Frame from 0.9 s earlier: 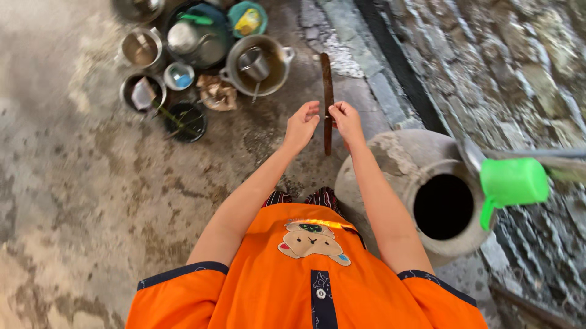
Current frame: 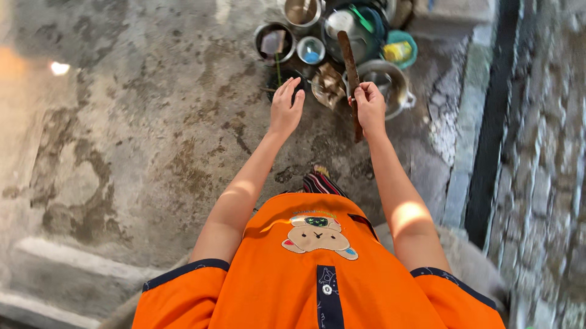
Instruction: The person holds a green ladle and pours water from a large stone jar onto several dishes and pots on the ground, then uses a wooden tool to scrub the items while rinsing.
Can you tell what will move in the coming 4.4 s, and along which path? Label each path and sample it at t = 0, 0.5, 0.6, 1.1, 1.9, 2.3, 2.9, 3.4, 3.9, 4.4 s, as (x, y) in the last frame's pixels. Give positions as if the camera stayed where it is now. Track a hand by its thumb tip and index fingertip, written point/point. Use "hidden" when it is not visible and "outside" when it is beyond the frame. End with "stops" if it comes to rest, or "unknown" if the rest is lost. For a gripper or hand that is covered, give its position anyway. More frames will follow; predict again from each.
long rusty knife: (353, 84) (301, 34) (292, 34) (214, 25) outside outside outside outside outside outside
left hand: (301, 91)/(298, 79) (252, 76)/(242, 67) (241, 77)/(231, 68) (173, 72)/(160, 65) (57, 34)/(45, 27) outside outside outside outside outside
right hand: (357, 87)/(355, 91) (313, 41)/(314, 47) (301, 36)/(301, 42) (220, 23)/(221, 28) outside outside outside outside outside outside

